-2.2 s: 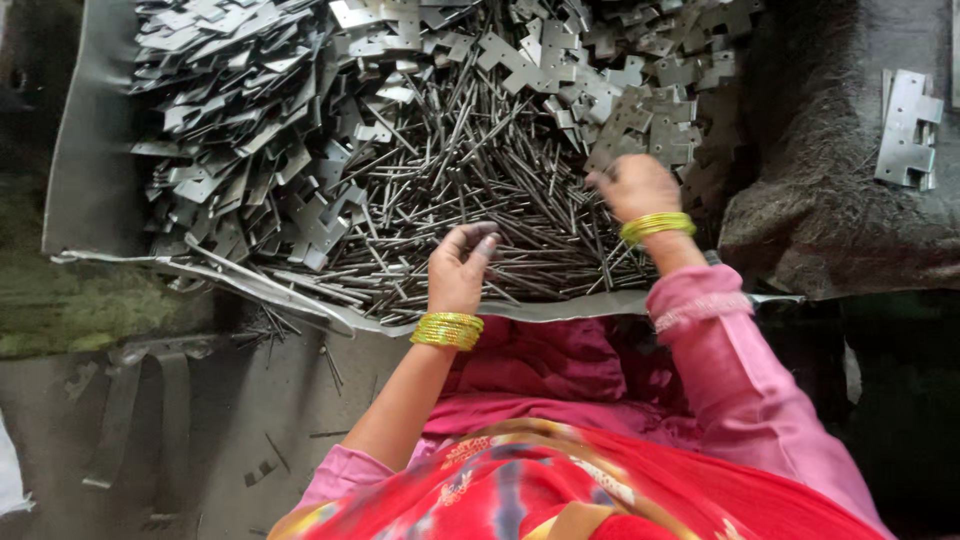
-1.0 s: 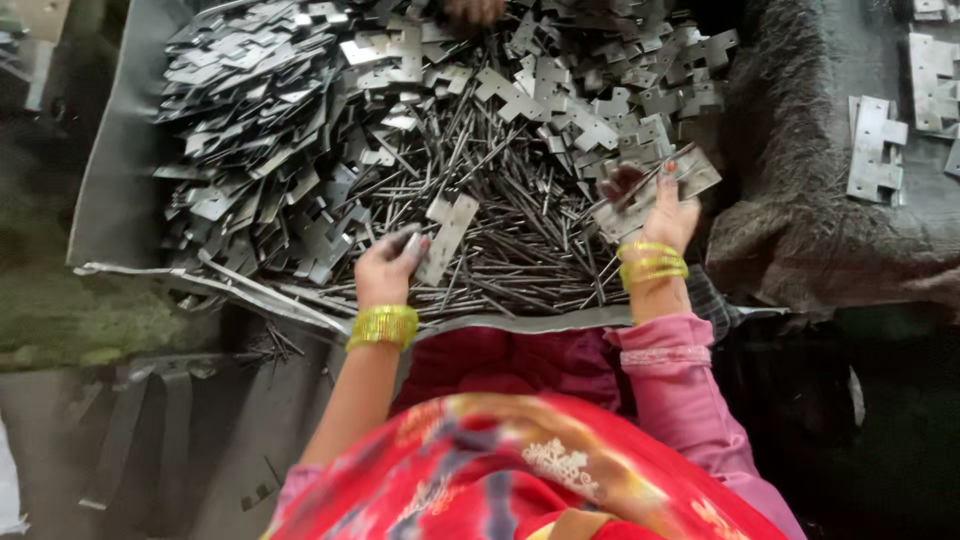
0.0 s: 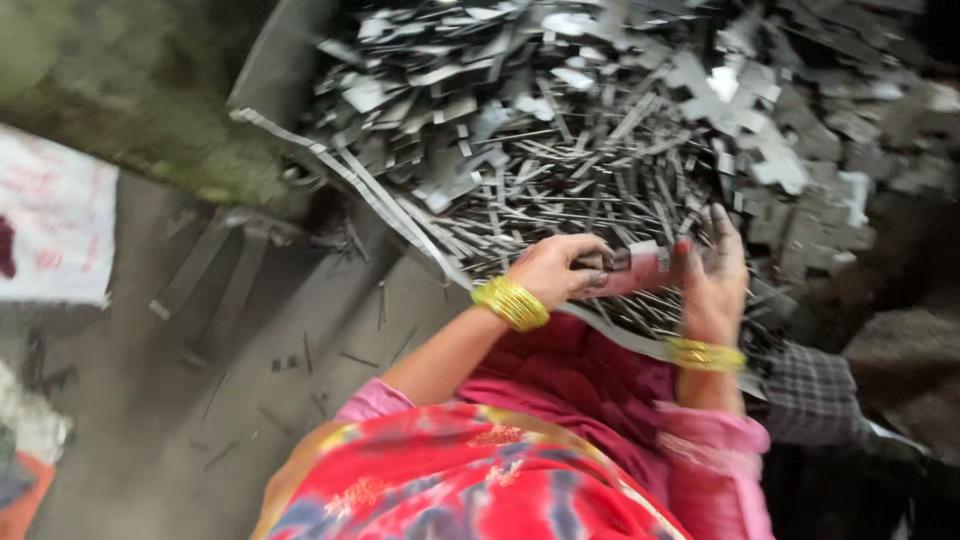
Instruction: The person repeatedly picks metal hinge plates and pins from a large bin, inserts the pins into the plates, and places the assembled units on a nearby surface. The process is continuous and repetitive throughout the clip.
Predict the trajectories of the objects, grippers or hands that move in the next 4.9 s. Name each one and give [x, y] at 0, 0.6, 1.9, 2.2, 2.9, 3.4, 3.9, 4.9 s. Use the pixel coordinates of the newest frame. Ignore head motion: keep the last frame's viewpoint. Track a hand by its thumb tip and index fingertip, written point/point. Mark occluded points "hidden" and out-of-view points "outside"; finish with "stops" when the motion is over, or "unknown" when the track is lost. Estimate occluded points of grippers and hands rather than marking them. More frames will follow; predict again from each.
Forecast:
notched steel hinge plate: [633, 268] [760, 203] hidden hidden hidden hidden hidden hidden
notched steel hinge plate: [627, 273] [755, 207] hidden hidden hidden hidden hidden hidden
notched steel hinge plate: hidden hidden [707, 221] [682, 198] [920, 343] [688, 282] [755, 261] [648, 265]
notched steel hinge plate: hidden hidden hidden hidden hidden [594, 211] [686, 240] [632, 275]
thin steel hinge pin: hidden hidden hidden hidden [853, 320] [652, 298] [719, 268] hidden
left hand: [600, 279]/[609, 261] [465, 160]/[460, 163] [611, 234]/[605, 211] [583, 230]/[583, 224] [773, 218]/[811, 211] [578, 219]/[579, 196] [677, 224]/[683, 216] [597, 285]/[596, 273]
right hand: [682, 238]/[711, 209] [761, 246]/[769, 244] [685, 216]/[673, 227] [681, 219]/[690, 218] outside/[952, 308] [693, 261]/[692, 248] [761, 239]/[754, 222] [666, 243]/[708, 214]

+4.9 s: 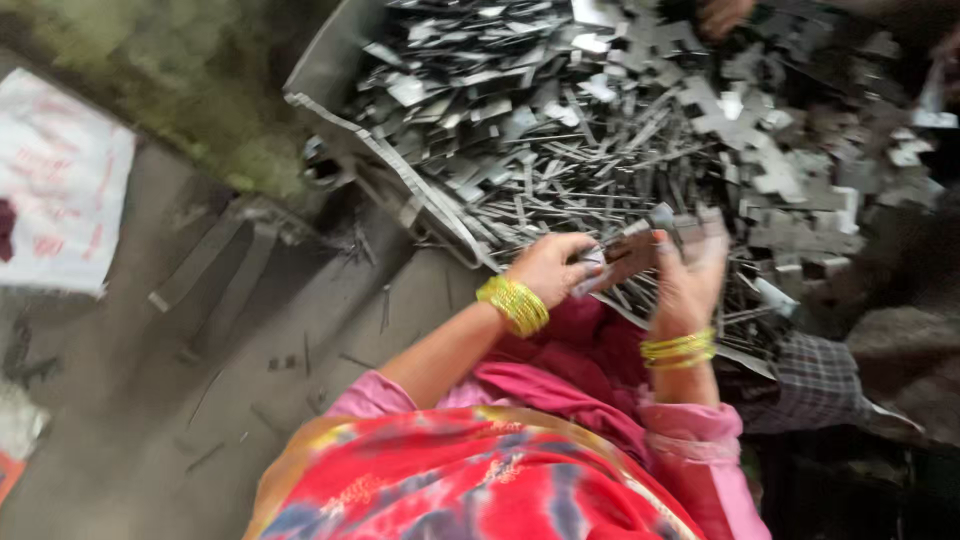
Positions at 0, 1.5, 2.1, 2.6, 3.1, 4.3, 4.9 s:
notched steel hinge plate: hidden [758, 210] [679, 211] [951, 218] [709, 268] [684, 276] hidden
notched steel hinge plate: hidden hidden hidden hidden [669, 186] [679, 279] hidden
thin steel hinge pin: hidden hidden hidden [848, 218] [675, 267] hidden hidden
left hand: [596, 271]/[595, 261] [738, 261]/[762, 253] [578, 295]/[592, 280] [733, 169]/[710, 160] [657, 196]/[641, 191] [526, 154]/[516, 175] [475, 122]/[469, 118]
right hand: [662, 225]/[700, 198] [818, 233]/[766, 229] [701, 226]/[699, 229] [902, 224]/[914, 220] [717, 246]/[702, 237] [700, 291]/[703, 279] outside

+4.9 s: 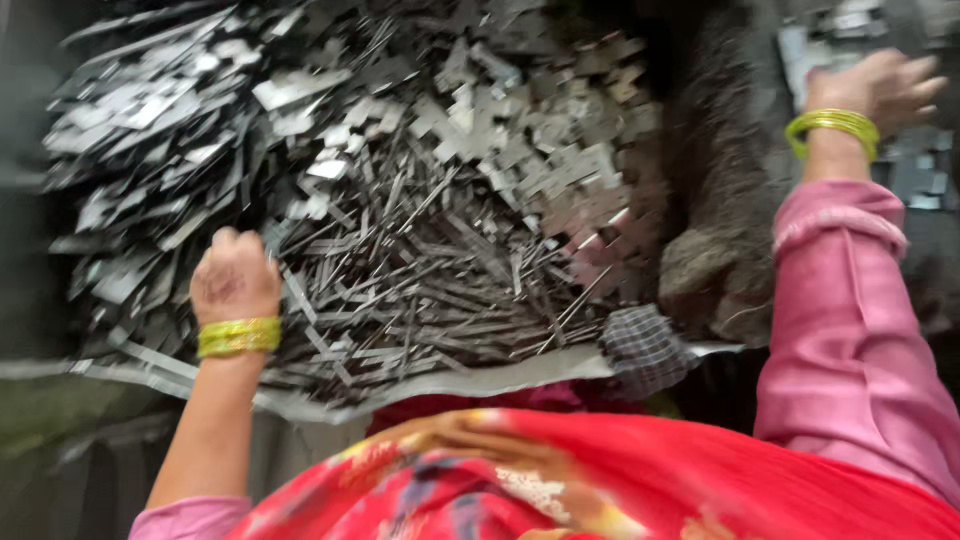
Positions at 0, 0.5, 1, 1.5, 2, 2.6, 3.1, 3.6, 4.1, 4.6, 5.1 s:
notched steel hinge plate: hidden [513, 282] [548, 246] [614, 279] [562, 284] [463, 375] [626, 250] hidden hidden hidden hidden
notched steel hinge plate: hidden hidden hidden hidden [510, 259] [459, 380] [622, 255] hidden hidden hidden hidden
notched steel hinge plate: hidden hidden hidden hidden hidden hidden hidden hidden hidden [514, 285] [580, 262]
left hand: [267, 255]/[260, 254] [449, 297]/[439, 274] [419, 316]/[417, 305] [538, 191]/[528, 187] [500, 274]/[497, 262] [431, 393]/[432, 376] [333, 294]/[312, 296] [333, 298]/[301, 299] [307, 272]/[307, 273] [426, 362]/[433, 343] [538, 239]/[534, 231]
right hand: [825, 68]/[869, 61] [522, 277]/[504, 269] [555, 270]/[572, 256] [616, 253]/[599, 254] [568, 256]/[553, 249] [485, 347]/[488, 314] [651, 282]/[666, 266] [830, 91]/[880, 85] [540, 302]/[525, 296] [498, 295]/[484, 272] [579, 260]/[564, 249]

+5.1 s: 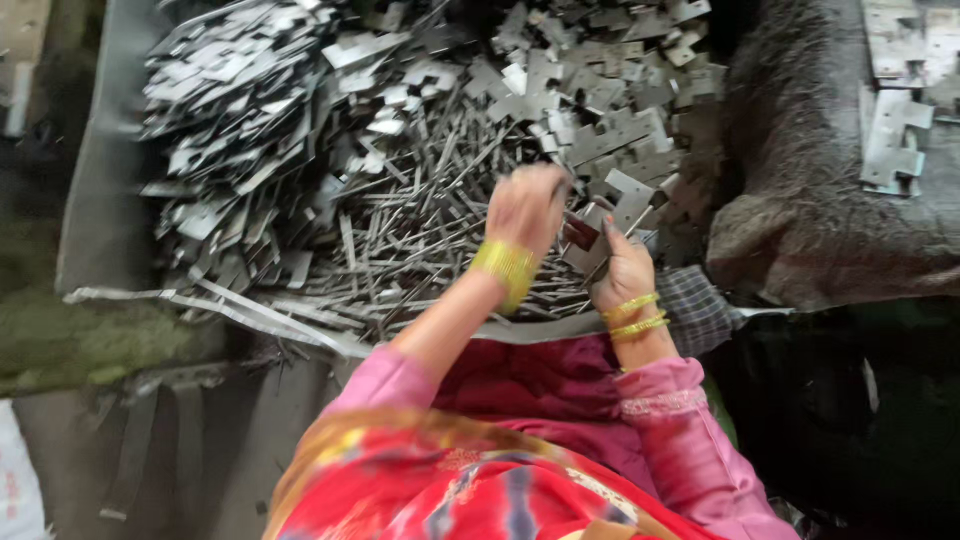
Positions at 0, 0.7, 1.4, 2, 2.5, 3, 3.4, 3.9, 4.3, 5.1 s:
notched steel hinge plate: [607, 220] [606, 248] [526, 329] [755, 125] hidden hidden hidden hidden hidden hidden
notched steel hinge plate: hidden [556, 205] [519, 335] [750, 130] hidden hidden hidden hidden hidden hidden
notched steel hinge plate: hidden hidden hidden hidden [363, 229] [591, 232] [600, 229] [760, 187] [701, 235] [567, 287]
notched steel hinge plate: hidden hidden hidden hidden hidden hidden hidden hidden [603, 152] [557, 297]
thin steel hinge pin: hidden hidden hidden hidden hidden hidden hidden [710, 201] [679, 236] hidden
left hand: [564, 193]/[561, 186] [538, 210]/[534, 197] [486, 328]/[493, 302] [226, 213]/[230, 223] [372, 234]/[373, 227] [493, 347]/[488, 319] [435, 355]/[436, 336] [631, 177]/[628, 167] [602, 158]/[597, 136] [538, 310]/[543, 298]
right hand: [606, 218]/[591, 207] [594, 245]/[591, 234] [555, 302]/[550, 273] [780, 148]/[801, 148] [875, 39]/[907, 37] [593, 236]/[585, 203] [609, 251]/[625, 242] [741, 212]/[757, 208] [698, 211]/[702, 191] [591, 267]/[609, 235]

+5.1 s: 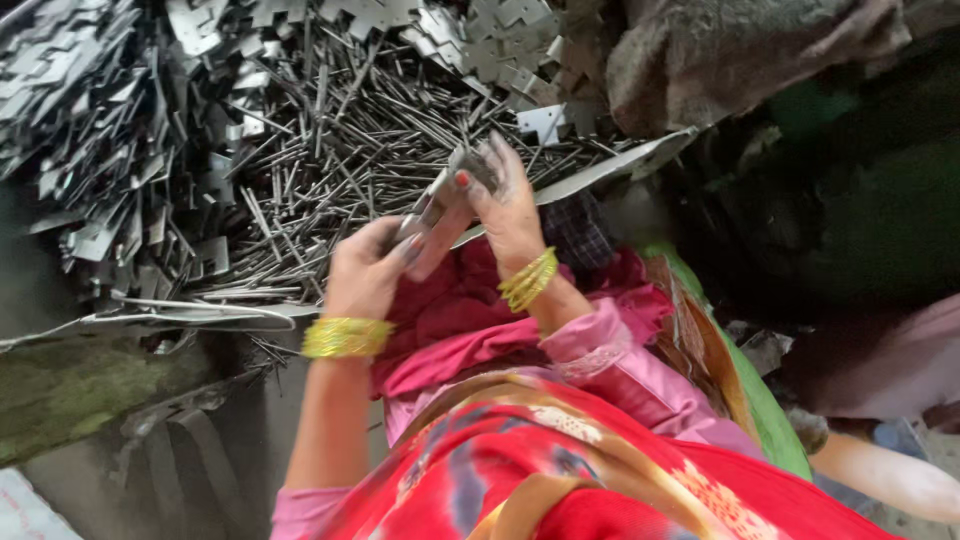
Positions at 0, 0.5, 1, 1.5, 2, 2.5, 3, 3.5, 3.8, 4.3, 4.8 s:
notched steel hinge plate: [446, 213] [751, 38] outside hidden hidden hidden hidden hidden hidden hidden hidden
notched steel hinge plate: [439, 225] [747, 43] outside hidden hidden hidden hidden hidden hidden hidden hidden
notched steel hinge plate: hidden hidden hidden hidden hidden hidden [397, 228] [380, 142] [411, 78] [356, 128] [487, 107]
notched steel hinge plate: hidden hidden hidden hidden hidden [398, 144] [398, 144] [398, 144] [398, 144] [409, 145] [420, 145]
left hand: [426, 243]/[430, 231] [565, 258]/[586, 233] [631, 346]/[628, 330] [653, 341]/[650, 329] [464, 315]/[475, 302] [183, 198]/[189, 200] [398, 293]/[392, 265] [380, 343]/[374, 326] [396, 210]/[396, 201] [421, 157]/[406, 153] [393, 168]/[392, 164]
right hand: [458, 185]/[467, 149] [758, 64]/[791, 33] outside [436, 128]/[442, 117] [430, 62]/[434, 47] [448, 165]/[448, 153] [396, 205]/[382, 207] [368, 140]/[371, 145] [403, 80]/[411, 77] [376, 129]/[375, 125] [462, 80]/[456, 85]

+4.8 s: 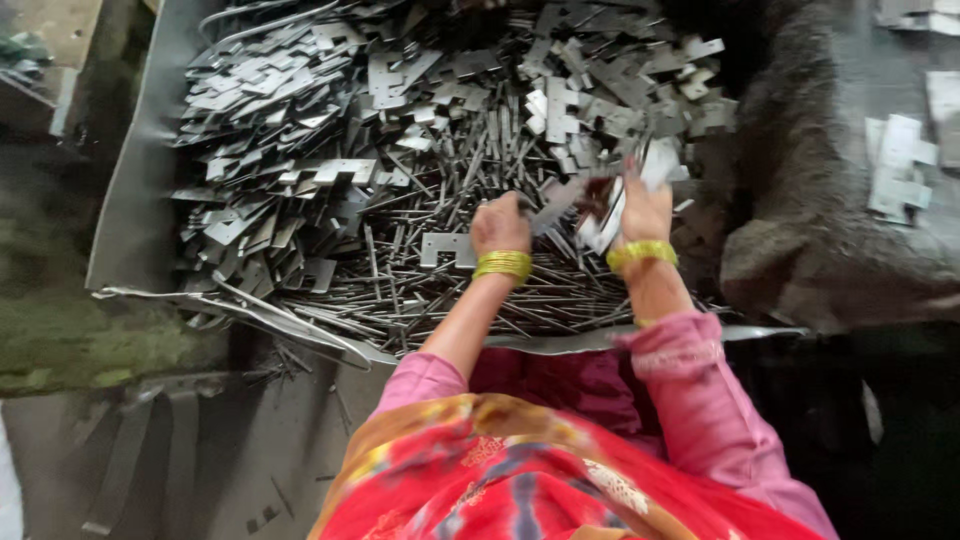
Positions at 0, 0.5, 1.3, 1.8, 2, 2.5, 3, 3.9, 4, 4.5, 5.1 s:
notched steel hinge plate: [630, 195] [602, 280] [516, 322] [884, 94] [878, 89] hidden hidden hidden hidden hidden hidden
notched steel hinge plate: [557, 202] [574, 313] [507, 333] [881, 98] [875, 91] hidden hidden hidden hidden hidden hidden
notched steel hinge plate: [453, 249] [453, 249] [453, 249] [470, 254] [475, 259] [552, 274] [617, 181] [604, 232] [619, 236] [688, 227] [584, 264]
notched steel hinge plate: hidden hidden hidden hidden hidden hidden hidden [471, 258] [457, 263] [477, 241] [568, 290]
left hand: [519, 210]/[519, 206] [567, 292]/[557, 276] [500, 318]/[505, 297] [441, 268]/[440, 243] [441, 274]/[444, 258] [529, 293]/[532, 263] [490, 292]/[486, 278] [461, 239]/[451, 235] [451, 254]/[438, 240] [469, 239]/[462, 221] [561, 251]/[548, 223]
right hand: [619, 166]/[611, 167] [604, 259]/[580, 252] [533, 334]/[529, 311] [859, 111]/[920, 100] [860, 105]/[935, 87] [563, 288]/[540, 267] [600, 205]/[602, 206] [620, 244]/[623, 247] [636, 245]/[638, 253] [693, 199]/[685, 200] [583, 245]/[569, 235]

